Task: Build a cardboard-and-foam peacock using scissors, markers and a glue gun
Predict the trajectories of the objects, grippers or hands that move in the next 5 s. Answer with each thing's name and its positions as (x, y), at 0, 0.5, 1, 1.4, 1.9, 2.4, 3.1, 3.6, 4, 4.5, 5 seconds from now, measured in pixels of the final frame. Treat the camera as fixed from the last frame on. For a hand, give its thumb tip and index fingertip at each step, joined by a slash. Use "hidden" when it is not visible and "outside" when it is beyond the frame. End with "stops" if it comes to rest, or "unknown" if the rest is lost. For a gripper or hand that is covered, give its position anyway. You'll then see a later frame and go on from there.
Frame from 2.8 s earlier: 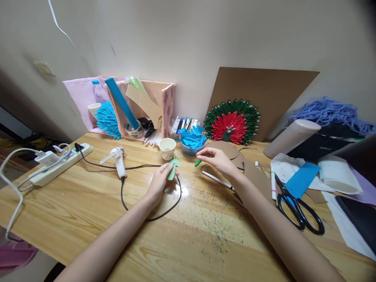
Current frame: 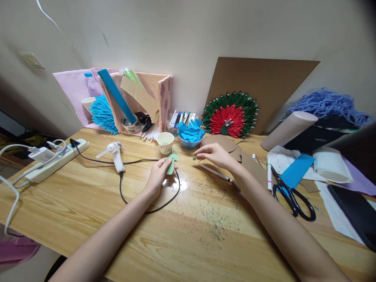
green peacock body cutout: (171, 164) (172, 165) (172, 164) (173, 165) (172, 165) (172, 166) (172, 166) (177, 169) (183, 173) (180, 180) (184, 189)
left hand: (174, 158)/(175, 164) (175, 158)/(176, 165) (176, 159)/(176, 165) (176, 159)/(176, 165) (176, 159)/(176, 164) (176, 159)/(177, 165) (175, 160)/(176, 166) (177, 163)/(179, 171) (184, 169)/(184, 173) (183, 167)/(179, 171) (189, 173)/(185, 178)
right hand: (196, 157)/(194, 157) (198, 164)/(195, 161) (194, 165)/(193, 163) (197, 165)/(191, 163) (196, 163)/(191, 163) (198, 155)/(197, 153) (194, 125)/(189, 127) (188, 168)/(185, 174) (183, 177)/(182, 183) (179, 184)/(183, 192) (193, 169)/(192, 169)

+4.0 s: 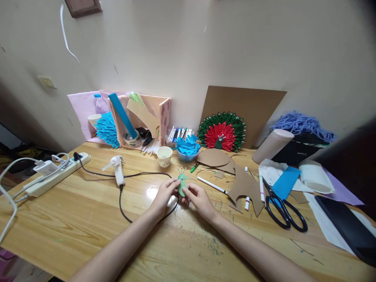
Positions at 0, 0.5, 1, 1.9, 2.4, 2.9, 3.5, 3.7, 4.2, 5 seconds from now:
green peacock body cutout: (182, 185) (179, 192) (183, 201) (182, 204) (182, 203) (182, 205) (182, 204) (181, 198) (179, 190) (179, 190)
left hand: (182, 180)/(183, 185) (182, 179)/(178, 183) (188, 184)/(184, 190) (189, 188)/(188, 192) (189, 188)/(186, 192) (189, 189)/(187, 193) (189, 188)/(186, 193) (185, 183)/(181, 188) (182, 179)/(181, 182) (180, 177)/(179, 183)
right hand: (182, 188)/(181, 195) (178, 196)/(182, 204) (191, 181)/(190, 181) (189, 185)/(189, 187) (190, 185)/(187, 185) (188, 185)/(187, 186) (188, 184)/(187, 187) (187, 185)/(185, 190) (182, 192)/(184, 198) (182, 193)/(185, 200)

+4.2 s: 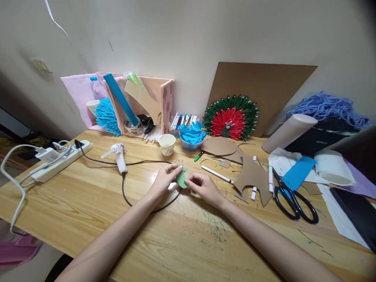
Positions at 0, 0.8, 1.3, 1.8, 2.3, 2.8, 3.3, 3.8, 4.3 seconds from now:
left hand: (185, 167)/(184, 171) (183, 166)/(182, 172) (183, 166)/(183, 171) (182, 167)/(180, 169) (180, 164)/(178, 165) (170, 155)/(174, 160) (175, 161)/(174, 164) (171, 158)/(169, 160) (173, 158)/(172, 158)
right hand: (185, 181)/(187, 187) (184, 181)/(188, 189) (186, 179)/(188, 186) (185, 179)/(188, 186) (188, 176)/(192, 180) (186, 178)/(189, 183) stops

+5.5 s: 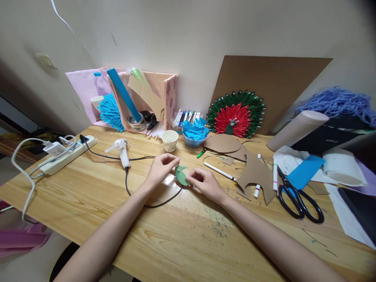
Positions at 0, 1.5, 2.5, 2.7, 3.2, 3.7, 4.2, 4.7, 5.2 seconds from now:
green peacock body cutout: (182, 175) (271, 150) (270, 191) (260, 183) (255, 153) (234, 148) stops
cardboard semicircle: (223, 143) (223, 143) (234, 143) (248, 127) (229, 187) (233, 197) (233, 197) (236, 199) (229, 175)
white marker with black band: (220, 172) (220, 172) (220, 172) (220, 172) (220, 172) (220, 172) (222, 166) (250, 168) (282, 188)
jagged cardboard offcut: (258, 174) (258, 174) (258, 174) (258, 174) (275, 153) (268, 155) stops
left hand: (180, 160)/(179, 161) (180, 159)/(178, 169) (230, 142)/(224, 137) (235, 122)/(230, 123) (208, 166)/(205, 171) (209, 159)/(209, 157) (211, 161)/(209, 160) (235, 178)/(228, 163) (225, 193)/(223, 162)
right hand: (186, 178)/(189, 182) (270, 153)/(270, 160) (276, 195)/(274, 202) (263, 188)/(262, 194) (256, 156)/(255, 163) (236, 149)/(237, 155) (233, 168)/(234, 169) (240, 162)/(240, 166) (277, 179)/(253, 178)

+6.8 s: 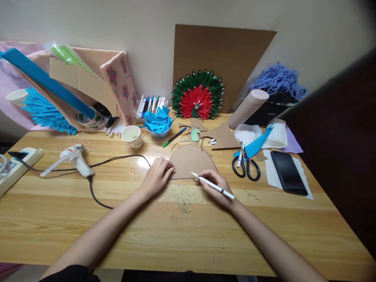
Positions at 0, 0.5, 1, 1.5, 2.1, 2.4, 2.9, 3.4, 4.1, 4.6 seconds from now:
white marker with black band: (213, 186) (212, 193) (210, 193) (233, 180) (225, 173) (222, 174) (212, 189) (209, 186) stops
left hand: (173, 167)/(173, 168) (172, 168)/(172, 169) (173, 168)/(172, 169) (170, 165)/(170, 165) (168, 162)/(168, 162) (167, 161)/(167, 160) stops
right hand: (200, 182)/(197, 178) (199, 186)/(199, 186) (199, 186)/(199, 185) (221, 170)/(220, 167) (211, 176)/(216, 171) (209, 174)/(214, 170) (204, 183)/(198, 175) (197, 182)/(196, 182) stops

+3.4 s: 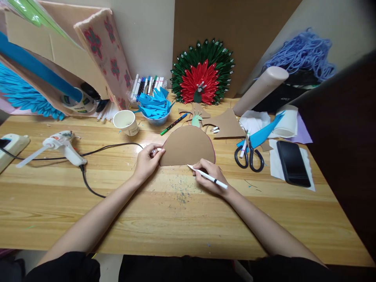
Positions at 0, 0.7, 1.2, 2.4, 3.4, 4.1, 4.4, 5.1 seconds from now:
white marker with black band: (209, 177) (206, 175) (206, 175) (222, 160) (227, 160) (228, 161) (221, 161) (208, 180)
left hand: (164, 150)/(164, 148) (164, 150)/(164, 148) (164, 150)/(164, 148) (164, 149)/(163, 147) (162, 149)/(163, 152) (161, 149)/(162, 154) (167, 151)/(160, 158) (169, 152)/(161, 158)
right hand: (196, 173)/(196, 172) (196, 172)/(195, 172) (195, 172)/(195, 172) (208, 156)/(215, 153) (216, 152)/(218, 153) (216, 153)/(217, 154) (212, 154)/(213, 151) (196, 176)/(194, 177)

